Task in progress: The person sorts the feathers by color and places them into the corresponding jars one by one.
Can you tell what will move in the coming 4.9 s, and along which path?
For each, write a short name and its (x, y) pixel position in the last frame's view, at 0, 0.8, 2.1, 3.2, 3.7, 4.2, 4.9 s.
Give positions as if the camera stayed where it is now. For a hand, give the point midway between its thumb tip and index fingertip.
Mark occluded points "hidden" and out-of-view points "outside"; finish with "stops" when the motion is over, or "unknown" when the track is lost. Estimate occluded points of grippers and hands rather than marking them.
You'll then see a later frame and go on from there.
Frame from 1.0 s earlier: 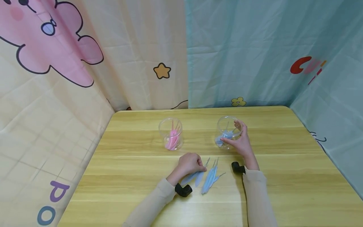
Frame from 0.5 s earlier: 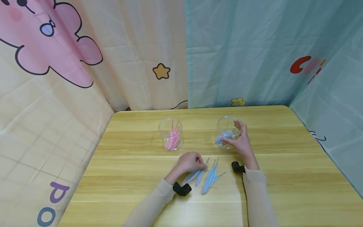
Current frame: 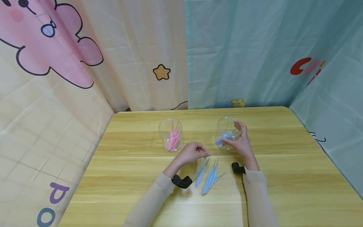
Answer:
light blue feather: (201, 166) (223, 129) hidden hidden hidden hidden hidden
light blue feather: (200, 178) (200, 178) (200, 178) (195, 175) (196, 172) (203, 160) (225, 122)
left hand: (208, 156) (217, 115) (212, 149) (207, 166) (205, 166) (211, 152) (222, 109)

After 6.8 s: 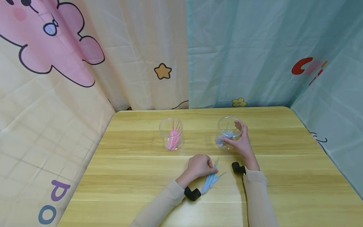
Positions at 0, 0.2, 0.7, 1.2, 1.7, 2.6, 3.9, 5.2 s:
light blue feather: (208, 181) (205, 182) (201, 177) (202, 175) (198, 176) (197, 177) (209, 144) hidden
light blue feather: hidden hidden (212, 175) (214, 171) (203, 176) stops
left hand: (213, 172) (213, 171) (211, 167) (209, 162) (203, 167) (201, 165) (213, 129) (212, 134)

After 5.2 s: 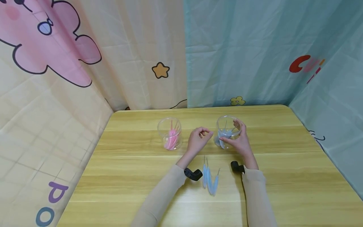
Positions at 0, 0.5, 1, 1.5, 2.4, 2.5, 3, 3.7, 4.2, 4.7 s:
light blue feather: (205, 176) (205, 176) (205, 176) (205, 168) (206, 154) (211, 144) (223, 116) hidden hidden hidden
left hand: (211, 133) (203, 163) (205, 164) (202, 164) (210, 141) (212, 131) (219, 106) (216, 130) (216, 167) (217, 171)

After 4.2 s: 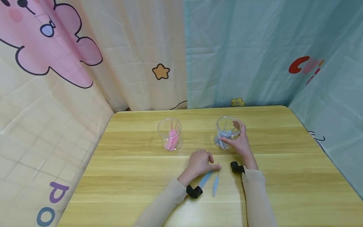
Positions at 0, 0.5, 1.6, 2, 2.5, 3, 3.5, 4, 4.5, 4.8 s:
light blue feather: (205, 178) (204, 180) (208, 169) (218, 142) (224, 118) hidden hidden hidden hidden hidden
light blue feather: (216, 185) (216, 185) (216, 185) (216, 185) (216, 185) (216, 185) (216, 185) (216, 185) (214, 185) (215, 177)
left hand: (216, 167) (217, 171) (216, 155) (220, 124) (217, 105) (218, 123) (213, 150) (216, 174) stops

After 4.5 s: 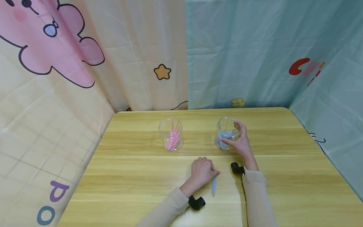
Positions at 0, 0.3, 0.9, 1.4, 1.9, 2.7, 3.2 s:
light blue feather: (214, 185) (215, 177) (217, 159) (218, 144) (223, 120) hidden hidden
left hand: (216, 174) (215, 175) (213, 170) (218, 130) (217, 109) (208, 124) (195, 132)

